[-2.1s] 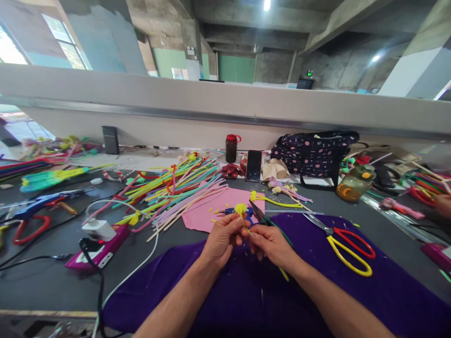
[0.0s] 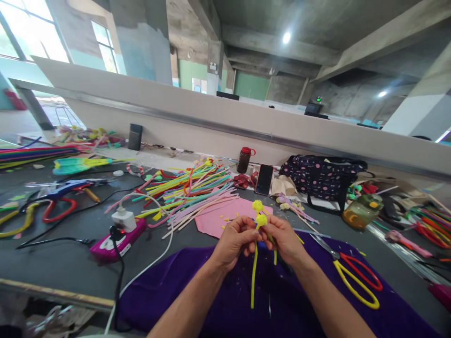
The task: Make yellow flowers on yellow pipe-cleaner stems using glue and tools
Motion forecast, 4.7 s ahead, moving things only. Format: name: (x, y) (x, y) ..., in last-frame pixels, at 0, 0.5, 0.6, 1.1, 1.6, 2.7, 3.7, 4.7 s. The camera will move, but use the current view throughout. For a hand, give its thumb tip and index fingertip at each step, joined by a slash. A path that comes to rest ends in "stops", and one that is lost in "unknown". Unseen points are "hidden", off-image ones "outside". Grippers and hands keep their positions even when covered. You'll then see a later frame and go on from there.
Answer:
yellow pipe-cleaner flower with stem: (256, 255) (254, 257) (253, 256) (249, 251) (252, 252) (251, 248) (249, 250) (236, 256)
yellow pipe-cleaner flower with stem: (271, 237) (263, 227) (263, 227) (259, 250) (263, 252) (270, 249) (264, 252) (254, 259)
left hand: (259, 233)/(255, 228) (259, 230)/(258, 232) (257, 229)/(257, 229) (256, 226)/(254, 231) (256, 228)/(254, 229) (253, 227)/(253, 226) (253, 225)/(249, 230) (259, 231)/(255, 234)
right hand: (262, 224)/(261, 230) (261, 229)/(259, 237) (261, 230)/(259, 235) (255, 235)/(253, 240) (253, 234)/(255, 242) (257, 231)/(256, 235) (255, 236)/(253, 239) (258, 231)/(256, 230)

